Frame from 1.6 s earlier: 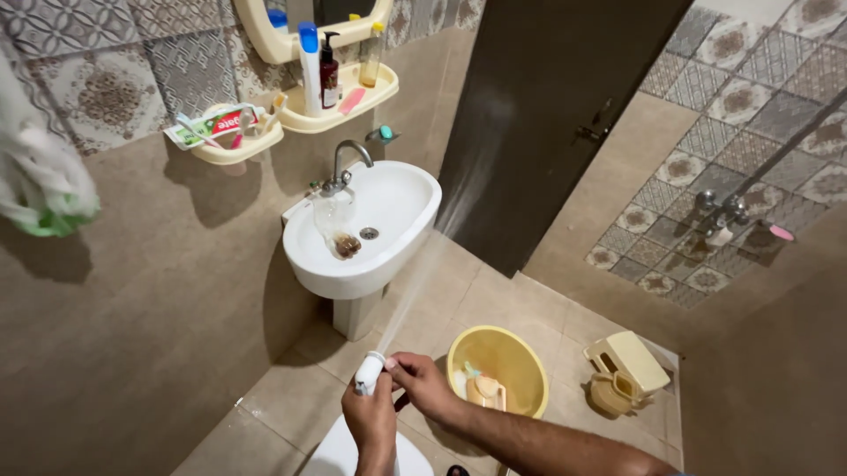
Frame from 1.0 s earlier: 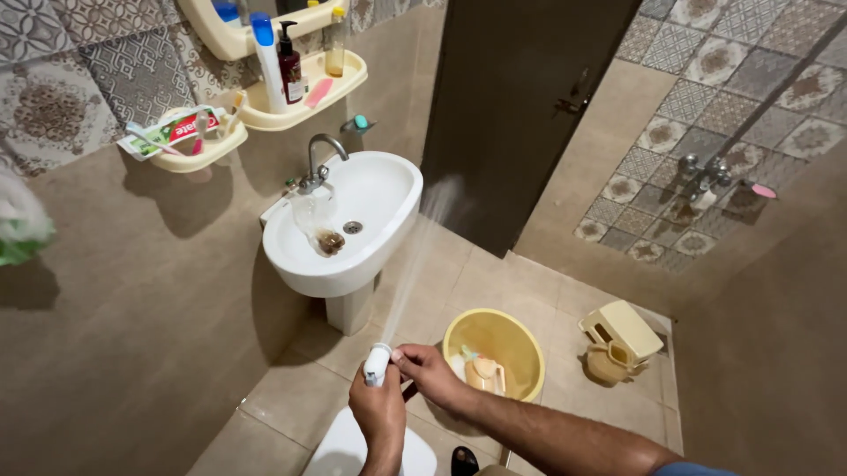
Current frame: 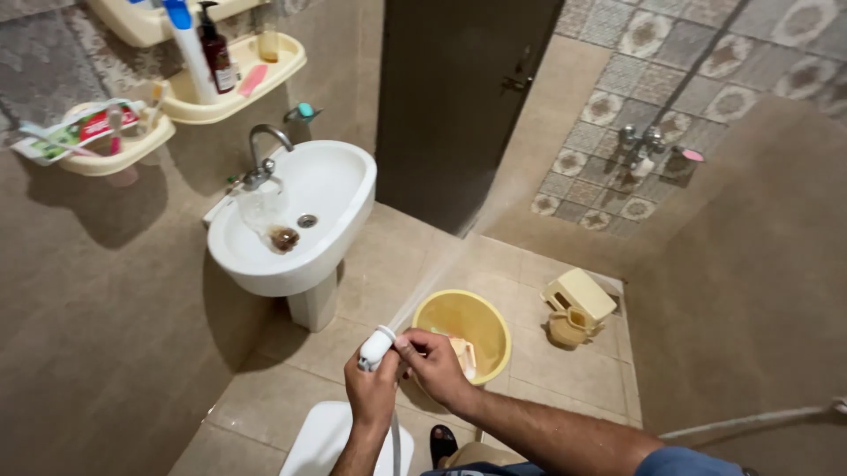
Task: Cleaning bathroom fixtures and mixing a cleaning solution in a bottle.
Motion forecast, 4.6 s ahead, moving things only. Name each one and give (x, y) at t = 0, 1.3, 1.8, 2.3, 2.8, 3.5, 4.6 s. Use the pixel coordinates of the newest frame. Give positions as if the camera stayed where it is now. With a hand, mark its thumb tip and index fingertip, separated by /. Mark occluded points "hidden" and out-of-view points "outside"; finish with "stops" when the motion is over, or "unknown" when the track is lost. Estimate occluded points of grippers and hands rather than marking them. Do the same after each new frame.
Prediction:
white handheld bidet sprayer: (376, 349) (384, 333) (387, 330) (397, 328) (397, 332) (393, 338) (403, 336)
left hand: (394, 346)/(397, 350) (401, 335)/(402, 338) (402, 330)/(400, 337) (412, 330)/(411, 335) (414, 331)/(415, 336) (413, 334)/(410, 338) (424, 333)/(424, 331)
right hand: (399, 340)/(392, 351) (407, 331)/(399, 346) (407, 327)/(399, 341) (419, 327)/(408, 342) (421, 326)/(413, 340) (417, 325)/(411, 334) (430, 329)/(422, 334)

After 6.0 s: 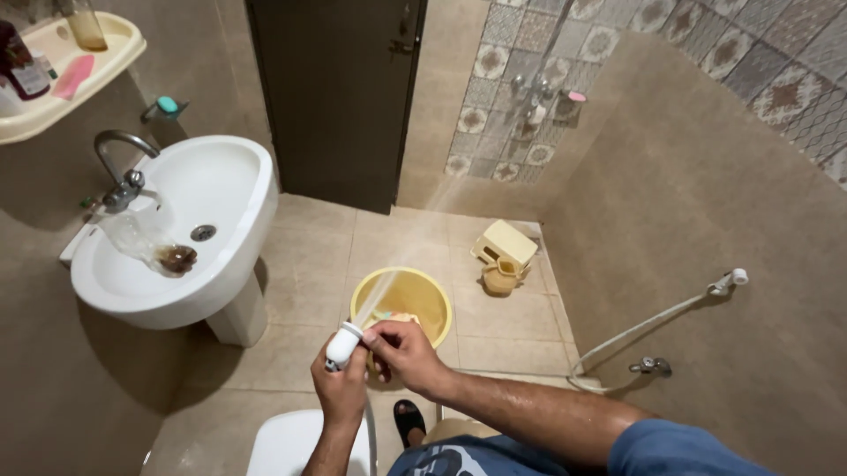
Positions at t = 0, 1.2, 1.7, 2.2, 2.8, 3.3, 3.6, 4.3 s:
white handheld bidet sprayer: (341, 348) (344, 349) (342, 340) (340, 343) (345, 348) (350, 351) (351, 349) (410, 350)
left hand: (363, 341)/(363, 338) (358, 349)/(358, 348) (357, 344)/(356, 345) (355, 343)/(355, 342) (365, 352)/(364, 351) (374, 355)/(373, 353) (374, 351)/(374, 351) (423, 364)/(426, 362)
right hand: (366, 336)/(363, 348) (368, 341)/(361, 358) (432, 381)/(442, 404) (546, 375)/(534, 394) (420, 327)/(415, 324) (379, 370)/(373, 359) (380, 362)/(376, 356) (410, 393)/(424, 361)

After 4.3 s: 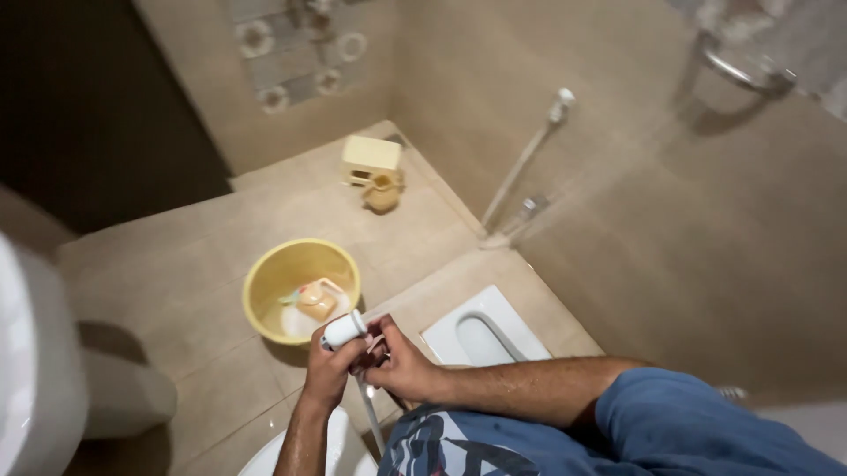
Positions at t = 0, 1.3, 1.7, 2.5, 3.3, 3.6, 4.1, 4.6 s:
white handheld bidet sprayer: (343, 332) (335, 308) (340, 316) (350, 321) (339, 327) (338, 331) (340, 358) (340, 379)
left hand: (362, 339)/(364, 334) (353, 307)/(352, 307) (355, 316)/(355, 317) (362, 322)/(358, 327) (352, 329)/(349, 333) (351, 331)/(350, 338) (353, 358)/(350, 363) (352, 380)/(344, 385)
right hand: (363, 371)/(363, 333) (357, 302)/(340, 309) (360, 312)/(343, 325) (368, 320)/(347, 335) (358, 324)/(341, 340) (358, 327)/(341, 346) (360, 353)/(344, 373) (359, 375)/(351, 409)

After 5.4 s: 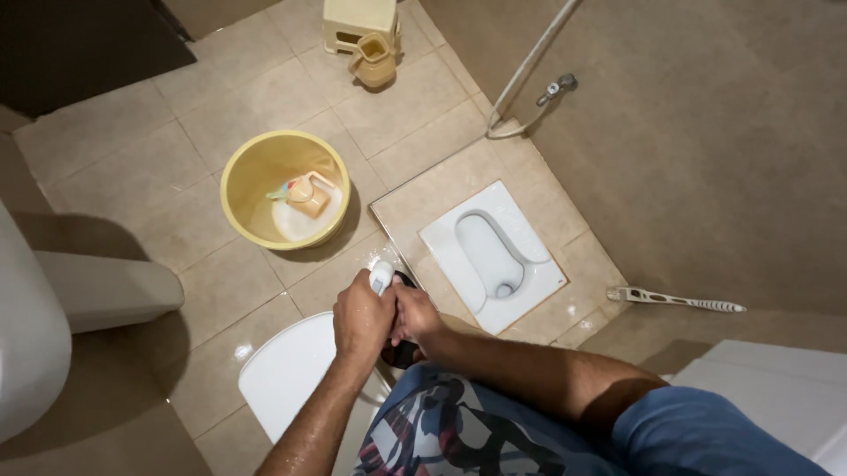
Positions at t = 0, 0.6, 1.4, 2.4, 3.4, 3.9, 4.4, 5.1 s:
white handheld bidet sprayer: (381, 276) (375, 353) (338, 456) (314, 461) (347, 409) (367, 382) (373, 379) (378, 363)
left hand: (394, 282)/(382, 287) (384, 369)/(370, 372) (356, 464)/(339, 470) (334, 465)/outside (359, 429)/(343, 437) (381, 401)/(365, 404) (384, 401)/(370, 405) (388, 378)/(378, 382)
right hand: (397, 277)/(382, 307) (391, 346)/(385, 375) (351, 474)/(345, 471) (336, 475)/(319, 468) (368, 427)/(346, 410) (382, 401)/(367, 390) (388, 390)/(375, 384) (396, 372)/(376, 370)

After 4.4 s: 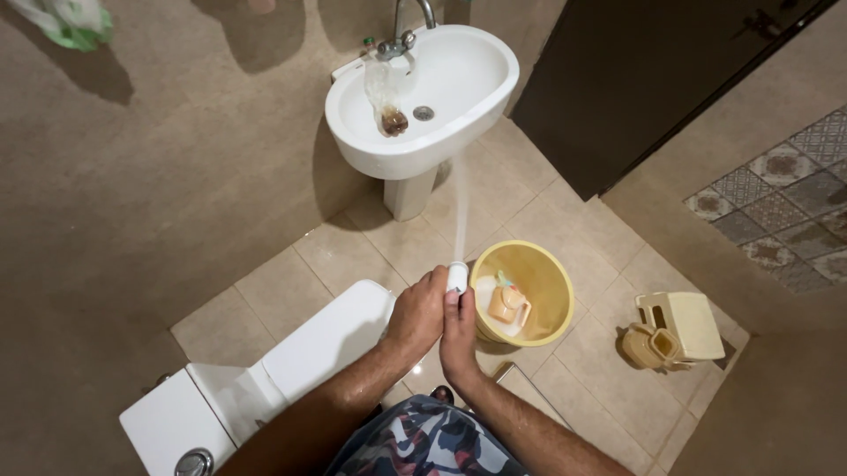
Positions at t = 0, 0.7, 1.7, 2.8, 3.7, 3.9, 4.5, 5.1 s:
white handheld bidet sprayer: (458, 278) (458, 284) (430, 279) (440, 264) (467, 277) (471, 282) (464, 302) (450, 313)
left hand: (449, 290)/(440, 283) (451, 296)/(441, 291) (432, 294)/(420, 285) (437, 282)/(424, 271) (456, 299)/(459, 288) (454, 293)/(460, 286) (422, 248)/(420, 245) (391, 283)/(391, 281)
right hand: (454, 293)/(444, 287) (462, 297)/(448, 288) (426, 304)/(423, 279) (437, 282)/(430, 274) (473, 292)/(457, 280) (476, 292)/(461, 283) (450, 326)/(450, 311) (442, 339)/(448, 315)

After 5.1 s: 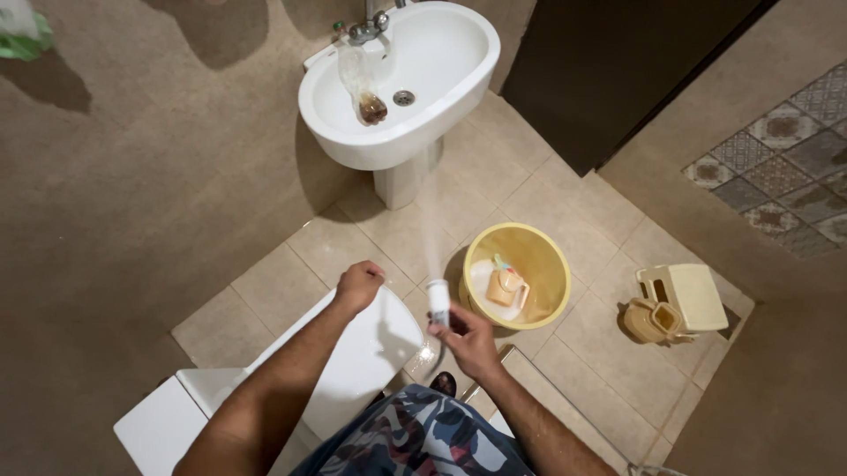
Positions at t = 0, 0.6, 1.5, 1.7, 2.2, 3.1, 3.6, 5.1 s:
white handheld bidet sprayer: (438, 303) (371, 344) (440, 285) (440, 282) (428, 278) (310, 432) (244, 462) (400, 305)
left hand: (380, 277)/(381, 276) (354, 285)/(359, 284) (365, 274)/(366, 273) (381, 272)/(382, 271) (388, 278)/(388, 278) (288, 464)/(293, 460) outside (403, 341)/(401, 332)
right hand: (432, 330)/(437, 305) (377, 375)/(374, 337) (423, 306)/(438, 281) (425, 305)/(439, 281) (422, 292)/(425, 285) (321, 435)/(321, 433) (251, 458)/(255, 462) (405, 294)/(403, 315)

